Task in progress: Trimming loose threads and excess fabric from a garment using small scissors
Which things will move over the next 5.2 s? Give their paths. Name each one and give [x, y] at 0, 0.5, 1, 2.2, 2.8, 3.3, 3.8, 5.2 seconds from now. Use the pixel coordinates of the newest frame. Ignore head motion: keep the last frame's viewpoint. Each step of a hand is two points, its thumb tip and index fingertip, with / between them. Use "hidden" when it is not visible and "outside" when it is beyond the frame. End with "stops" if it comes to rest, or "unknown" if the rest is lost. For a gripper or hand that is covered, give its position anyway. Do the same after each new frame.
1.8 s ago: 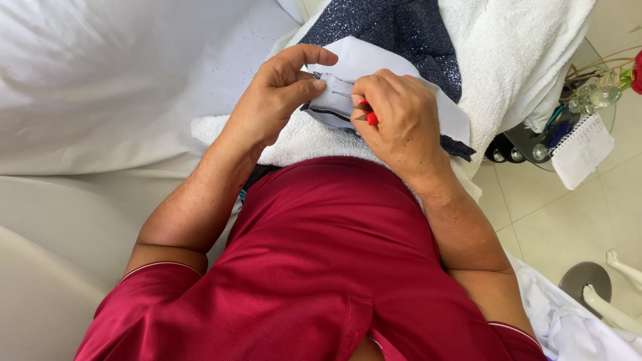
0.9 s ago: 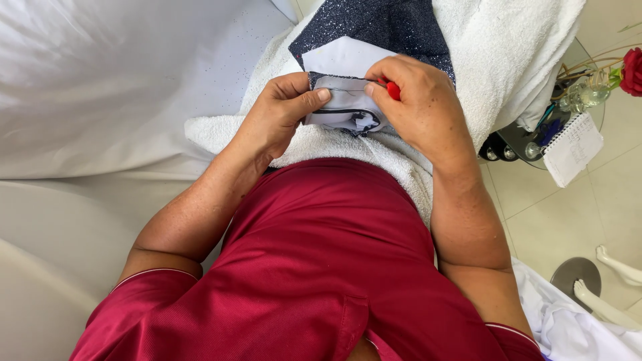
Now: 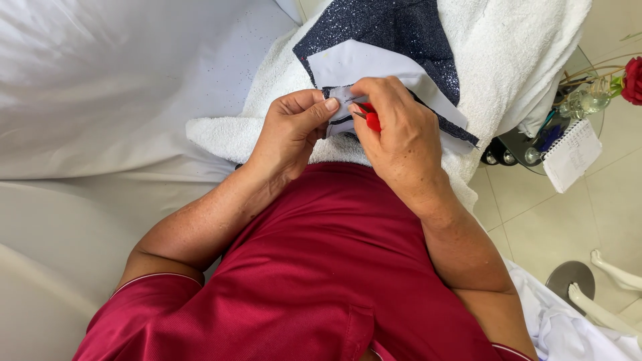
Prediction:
red-handled thread snips: [369, 117] [385, 122] [380, 99] [370, 120] [367, 116] stops
right hand: [354, 104]/[354, 94] [368, 128]/[371, 106] [363, 92]/[374, 95] [354, 128]/[358, 118] [352, 123]/[360, 118] [351, 124]/[361, 118] [350, 120]/[359, 113] [351, 115]/[350, 112]

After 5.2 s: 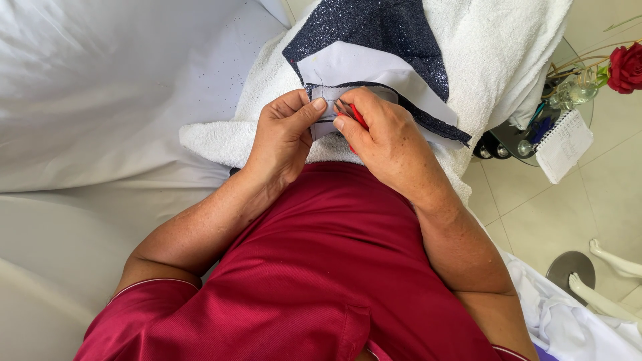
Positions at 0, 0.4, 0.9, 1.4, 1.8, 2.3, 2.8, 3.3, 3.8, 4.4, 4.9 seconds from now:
right hand: [341, 115]/[340, 112] [340, 118]/[342, 114] [341, 114]/[342, 110] [340, 116]/[338, 112] [341, 119]/[341, 114] [340, 116]/[341, 113] [341, 116]/[341, 112] [340, 115]/[343, 113] [339, 118]/[331, 105] [346, 124]/[343, 106] [345, 130]/[350, 118]

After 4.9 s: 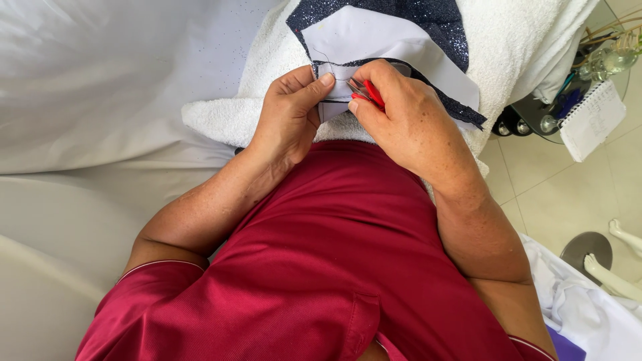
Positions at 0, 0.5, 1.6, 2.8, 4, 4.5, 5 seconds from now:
right hand: [355, 103]/[360, 91] [355, 101]/[358, 90] [351, 105]/[352, 89] [349, 100]/[352, 81] [351, 105]/[351, 84] [350, 104]/[351, 88] [350, 102]/[351, 82]

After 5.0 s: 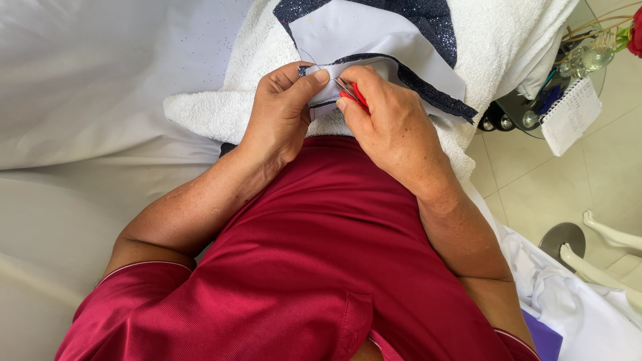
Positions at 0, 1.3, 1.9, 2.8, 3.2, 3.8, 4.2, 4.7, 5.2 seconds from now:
red-handled thread snips: [354, 94] [355, 98] [355, 97] [358, 95] [360, 94] [363, 91] [371, 112] [376, 85] [344, 97]
left hand: [327, 74]/[334, 74] [326, 74]/[333, 75] [327, 76]/[330, 80] [328, 75]/[330, 83] [335, 87]/[338, 75] [338, 90]/[338, 86] [333, 92]/[343, 79] [326, 76]/[334, 78] [327, 72]/[310, 101]
right hand: [344, 100]/[345, 79] [344, 103]/[345, 82] [344, 102]/[345, 83] [344, 99]/[348, 84] [345, 98]/[353, 86] [346, 99]/[356, 81] [367, 86]/[356, 85] [359, 84]/[358, 82] [348, 82]/[332, 78]

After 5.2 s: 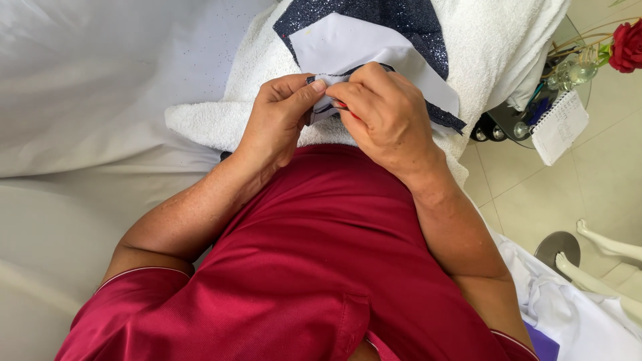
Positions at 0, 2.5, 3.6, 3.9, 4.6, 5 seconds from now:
red-handled thread snips: [342, 106] hidden [371, 110] [363, 108] [375, 111] [371, 106]
navy glitter garment with white lining: [362, 45] [374, 56] [379, 53] [372, 50] [368, 49] [365, 47]
left hand: [325, 82]/[309, 110] [293, 56]/[289, 78] [300, 66]/[325, 90] [324, 92]/[324, 92] [330, 93]/[325, 96] [331, 95]/[328, 99]
right hand: [345, 92]/[330, 89] [503, 30]/[477, 16] [387, 78]/[367, 83] [385, 75]/[360, 83] [348, 104]/[349, 84] [355, 111]/[362, 102]

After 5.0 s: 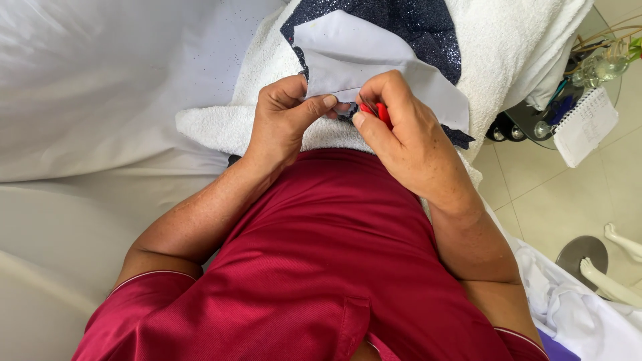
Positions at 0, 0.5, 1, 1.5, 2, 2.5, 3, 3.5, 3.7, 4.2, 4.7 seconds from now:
red-handled thread snips: [375, 110] [364, 109] [363, 108] [364, 109] [363, 109] [362, 109] [360, 109] [360, 109] [360, 110] [362, 108] [367, 109]
right hand: [358, 115]/[366, 106] [349, 114]/[356, 106] [349, 113]/[359, 112] [349, 113]/[357, 110] [348, 112]/[357, 109] [347, 113]/[351, 105] stops

